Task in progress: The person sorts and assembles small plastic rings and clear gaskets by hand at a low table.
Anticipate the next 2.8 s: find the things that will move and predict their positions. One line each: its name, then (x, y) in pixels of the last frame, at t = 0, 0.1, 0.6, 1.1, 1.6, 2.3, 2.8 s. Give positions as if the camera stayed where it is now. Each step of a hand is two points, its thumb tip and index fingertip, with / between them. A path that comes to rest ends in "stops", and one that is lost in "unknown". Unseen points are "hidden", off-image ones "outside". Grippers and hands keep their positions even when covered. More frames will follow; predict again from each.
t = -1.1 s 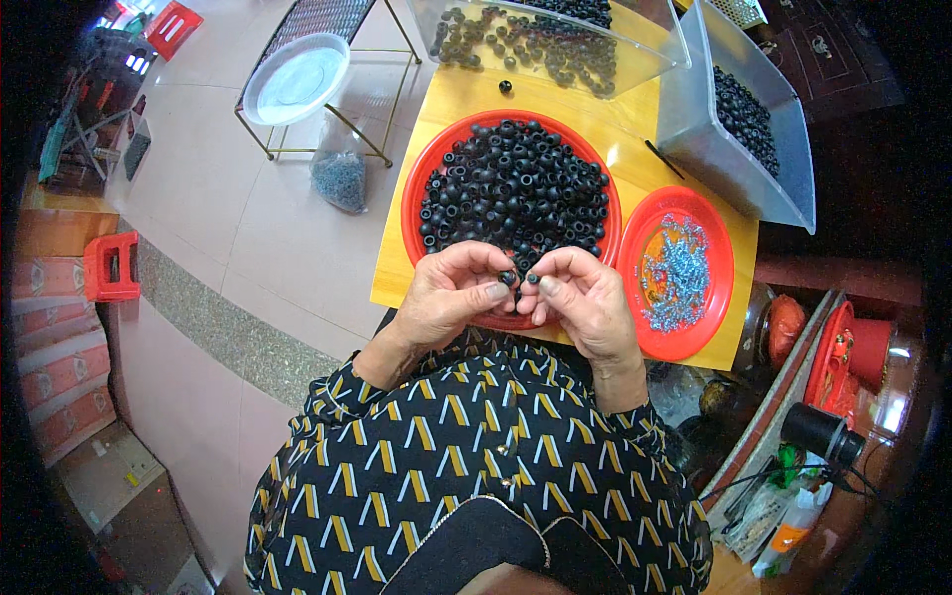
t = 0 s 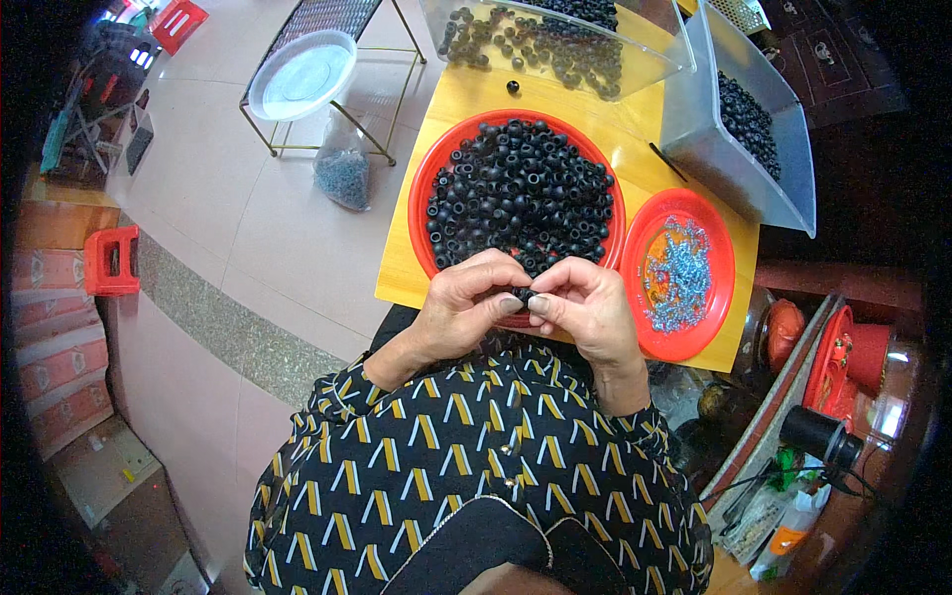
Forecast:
left hand: (516, 303)/(527, 285) (520, 307)/(529, 289) (531, 318)/(540, 306) (475, 281)/(479, 257) (464, 267)/(481, 249) (470, 267)/(479, 247) (477, 265)/(481, 250)
right hand: (535, 298)/(532, 286) (537, 300)/(530, 287) (540, 307)/(530, 304) (757, 187)/(735, 172) (643, 260)/(639, 246) (640, 277)/(640, 267) (649, 272)/(653, 267)

